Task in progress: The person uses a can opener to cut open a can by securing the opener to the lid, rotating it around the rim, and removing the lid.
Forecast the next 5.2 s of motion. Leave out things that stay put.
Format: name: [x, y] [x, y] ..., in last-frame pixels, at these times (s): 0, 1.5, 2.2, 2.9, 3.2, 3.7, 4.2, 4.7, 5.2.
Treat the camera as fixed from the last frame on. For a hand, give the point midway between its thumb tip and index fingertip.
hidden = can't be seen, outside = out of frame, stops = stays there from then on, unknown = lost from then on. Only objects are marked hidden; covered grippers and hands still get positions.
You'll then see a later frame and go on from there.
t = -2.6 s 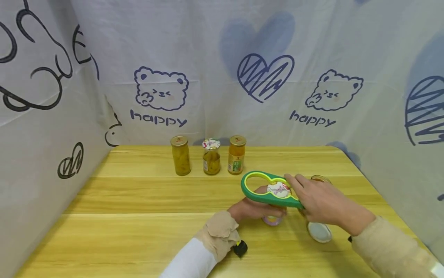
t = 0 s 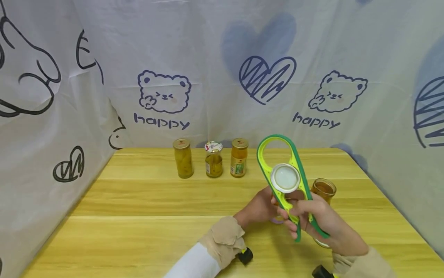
green and yellow jar opener: [289, 184] [295, 187] [291, 190] [294, 190] [293, 190] [298, 187] [321, 175] [326, 173] [322, 174]
fruit jar with pink label: [276, 214] [285, 193] stops
white patterned jar lid: [285, 178] [292, 181] [287, 185] [288, 184] [287, 185] [287, 184] [282, 198] [292, 222] [293, 239]
left hand: [285, 195] [265, 172] [282, 178] [289, 183] [287, 182] [286, 182] [285, 196] [292, 224] [293, 240]
right hand: [278, 203] [281, 204] [280, 208] [279, 207] [281, 211] [285, 208] [300, 191] stops

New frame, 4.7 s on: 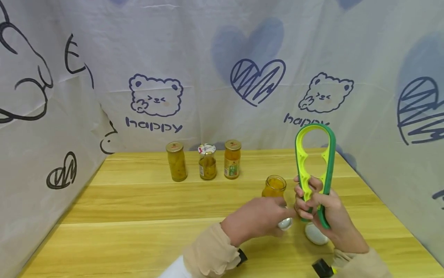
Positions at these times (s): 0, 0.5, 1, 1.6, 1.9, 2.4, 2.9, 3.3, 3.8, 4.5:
green and yellow jar opener: [315, 172] [311, 173] [307, 173] [307, 174] [307, 174] [309, 174] [311, 173] [310, 174] [310, 173] [296, 172]
white patterned jar lid: [284, 221] [285, 237] [285, 235] [285, 234] [281, 232] stops
left hand: [284, 222] [285, 238] [287, 236] [287, 236] [287, 225] [264, 187] [235, 164] [229, 154] [234, 152] [235, 157]
right hand: [293, 188] [292, 189] [289, 188] [289, 189] [289, 189] [290, 188] [291, 187] [290, 188] [293, 186] [282, 183]

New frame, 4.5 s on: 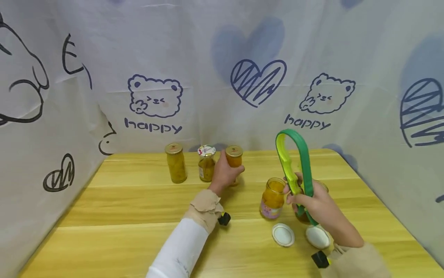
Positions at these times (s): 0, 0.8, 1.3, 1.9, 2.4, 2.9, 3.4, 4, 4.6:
green and yellow jar opener: [297, 175] [263, 172] [251, 175] [239, 182] stops
tall orange jar with green label: [234, 164] [233, 181] [236, 193] [236, 200] stops
gold jar lid: [234, 151] [234, 164] [237, 173] [236, 180] stops
left hand: [235, 158] [240, 167] [245, 182] [246, 187] [247, 188] [247, 188] [244, 195] stops
right hand: [282, 186] [267, 179] [259, 180] [250, 185] [250, 188] [250, 187] [252, 189] [254, 187] [255, 186]

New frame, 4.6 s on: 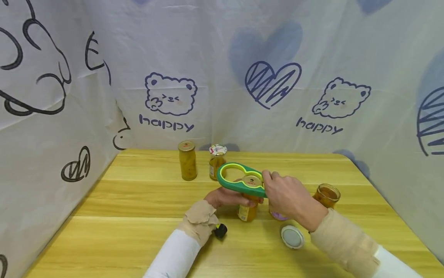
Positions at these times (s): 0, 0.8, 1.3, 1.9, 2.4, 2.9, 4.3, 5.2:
green and yellow jar opener: [250, 183] [268, 167] [274, 158] [279, 157] [280, 157] [277, 158] [271, 159] [286, 152]
tall orange jar with green label: [248, 203] [256, 197] [264, 199] [266, 198] [272, 200] stops
gold jar lid: [251, 181] [270, 164] [273, 161] [275, 158] [277, 159] [272, 160] [267, 163] [268, 173]
left hand: [257, 196] [261, 192] [266, 193] [268, 192] [263, 177] [255, 155] [265, 162] [269, 172]
right hand: [267, 186] [276, 178] [273, 173] [276, 173] [276, 171] [271, 173] [264, 179] [278, 173]

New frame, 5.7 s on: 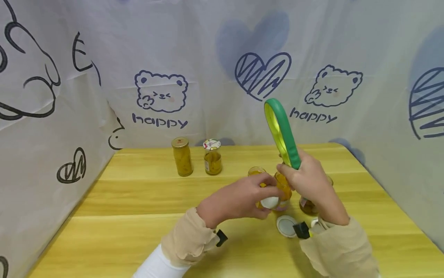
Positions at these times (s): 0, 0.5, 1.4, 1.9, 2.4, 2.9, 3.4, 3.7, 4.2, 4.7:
green and yellow jar opener: [285, 141] [284, 142] [277, 146] [277, 147] [277, 147] [276, 147] [275, 149] [274, 149] [272, 149] [263, 155]
gold jar lid: [269, 201] [260, 225] [259, 227] stops
short jar of yellow fruit: [213, 161] [213, 161] [213, 161] [213, 161] [213, 161] [213, 161] [214, 161] [213, 161] [214, 167] [216, 183]
white patterned jar lid: [212, 144] [212, 144] [212, 144] [212, 144] [212, 144] [212, 144] [212, 145] [212, 144] [212, 150] [215, 164]
left hand: [273, 202] [261, 223] [259, 226] [256, 214] [212, 160] [207, 155] [211, 150] [214, 149] [215, 156] [219, 169]
right hand: [277, 163] [275, 162] [271, 164] [270, 164] [271, 163] [270, 163] [271, 166] [269, 166] [267, 166] [260, 169]

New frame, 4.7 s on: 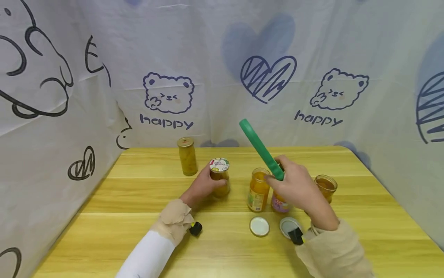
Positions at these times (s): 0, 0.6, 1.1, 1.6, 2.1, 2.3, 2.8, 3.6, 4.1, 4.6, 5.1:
green and yellow jar opener: [267, 156] [233, 182] [225, 193] [224, 193] [224, 193] [223, 192] [223, 193] [222, 194] [224, 192] stops
short jar of yellow fruit: [221, 183] [223, 202] [225, 214] [224, 215] [223, 214] [222, 214] [221, 214] [221, 216] [222, 215] stops
white patterned jar lid: [219, 164] [219, 185] [224, 191] [223, 191] [222, 191] [221, 190] [221, 191] [219, 192] [221, 191] stops
left hand: [223, 170] [227, 191] [227, 202] [228, 202] [228, 202] [228, 201] [228, 201] [228, 202] [228, 200] [235, 199] [233, 198]
right hand: [264, 170] [243, 190] [240, 199] [239, 194] [239, 192] [237, 190] [236, 192] stops

